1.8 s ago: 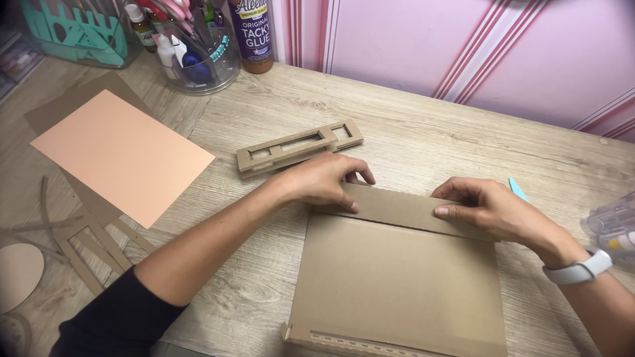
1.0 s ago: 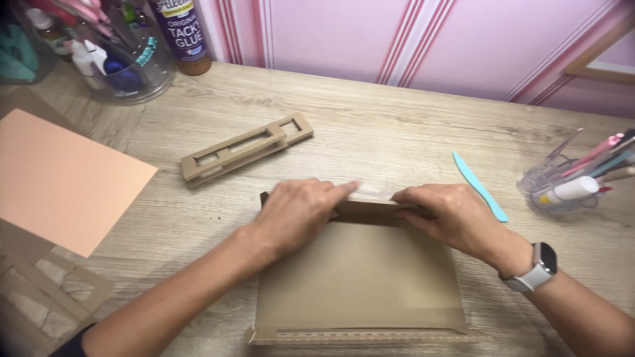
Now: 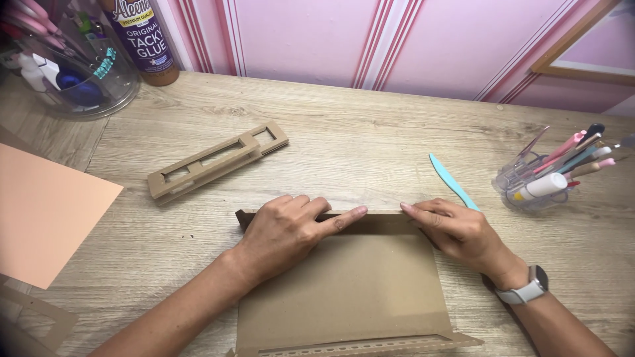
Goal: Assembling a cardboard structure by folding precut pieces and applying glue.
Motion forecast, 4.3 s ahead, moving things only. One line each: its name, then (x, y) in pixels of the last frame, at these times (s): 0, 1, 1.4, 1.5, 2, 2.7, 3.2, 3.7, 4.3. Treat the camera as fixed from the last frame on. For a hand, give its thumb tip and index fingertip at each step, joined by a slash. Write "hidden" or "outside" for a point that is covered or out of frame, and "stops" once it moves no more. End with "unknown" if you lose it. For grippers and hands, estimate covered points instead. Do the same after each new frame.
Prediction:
left hand: (334, 224)/(360, 211) (300, 225)/(328, 217) (268, 223)/(305, 219) (256, 226)/(300, 215) (236, 229)/(299, 211) (271, 217)/(319, 209) (306, 215)/(347, 215) (297, 215)/(352, 210) (302, 218)/(353, 211)
right hand: (421, 221)/(404, 207) (391, 225)/(371, 220) (390, 226)/(371, 220) (392, 226)/(371, 219) (389, 224)/(370, 216) (426, 221)/(402, 213) (421, 217)/(401, 209) (426, 219)/(405, 208) (397, 218)/(378, 206)

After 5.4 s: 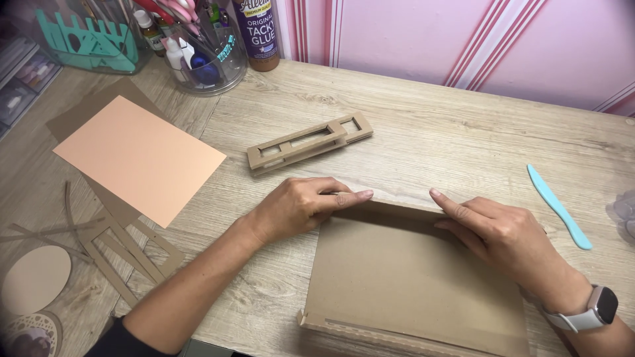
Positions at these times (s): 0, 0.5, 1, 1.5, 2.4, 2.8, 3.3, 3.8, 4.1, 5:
left hand: (326, 199)/(368, 195) (325, 199)/(368, 196) (336, 208)/(371, 206) (351, 206)/(381, 205) (360, 205)/(394, 209) (335, 201)/(397, 204) (337, 199)/(399, 204) (339, 198)/(399, 203) (341, 197)/(399, 204) (397, 210)/(457, 216)
right hand: (445, 227)/(433, 195) (443, 225)/(434, 196) (452, 222)/(427, 207) (451, 221)/(424, 208) (454, 222)/(423, 208) (501, 232)/(468, 217) (519, 237)/(491, 221) (517, 233)/(490, 217) (516, 232)/(489, 217) (517, 243)/(497, 214)

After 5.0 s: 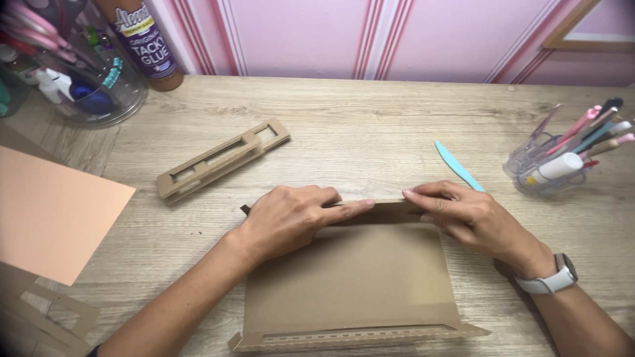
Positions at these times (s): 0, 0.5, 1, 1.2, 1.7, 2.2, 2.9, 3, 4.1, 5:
turquoise plastic bone folder: (463, 174) (463, 174) (463, 174) (463, 174) (467, 178) (494, 219) (488, 219) (487, 217) (485, 214) hidden
left hand: (320, 208)/(372, 203) (319, 210)/(368, 205) (326, 211)/(367, 206) (326, 211)/(366, 206) (305, 208)/(370, 204) (307, 210)/(370, 206) (308, 211)/(369, 206) (307, 211)/(369, 206) (312, 209)/(368, 204) (313, 211)/(369, 204)
right hand: (430, 215)/(407, 193) (443, 210)/(430, 189) (445, 203)/(430, 182) (444, 204)/(433, 178) (467, 187)/(474, 179) (509, 244)/(515, 233) (522, 231)/(516, 218) (518, 228)/(511, 215) (524, 222)/(514, 215) (435, 215)/(427, 208)

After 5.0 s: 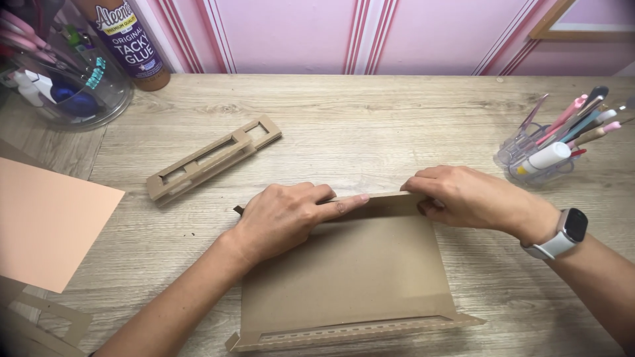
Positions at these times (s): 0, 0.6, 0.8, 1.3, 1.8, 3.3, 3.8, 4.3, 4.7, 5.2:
left hand: (309, 207)/(365, 198) (317, 208)/(365, 198) (320, 206)/(361, 200) (321, 203)/(353, 198) (322, 204)/(338, 204) (246, 211)/(277, 196) (234, 216)/(281, 198) (252, 208)/(282, 197) (271, 201)/(302, 192) (295, 202)/(331, 196)
right hand: (430, 207)/(422, 201) (412, 207)/(424, 202) (410, 209)/(411, 202) (359, 216)/(362, 204) (349, 211)/(358, 201) (349, 206)/(363, 195) (348, 206)/(362, 195) (349, 206)/(361, 194) (348, 206)/(361, 195) (364, 209)/(381, 198)

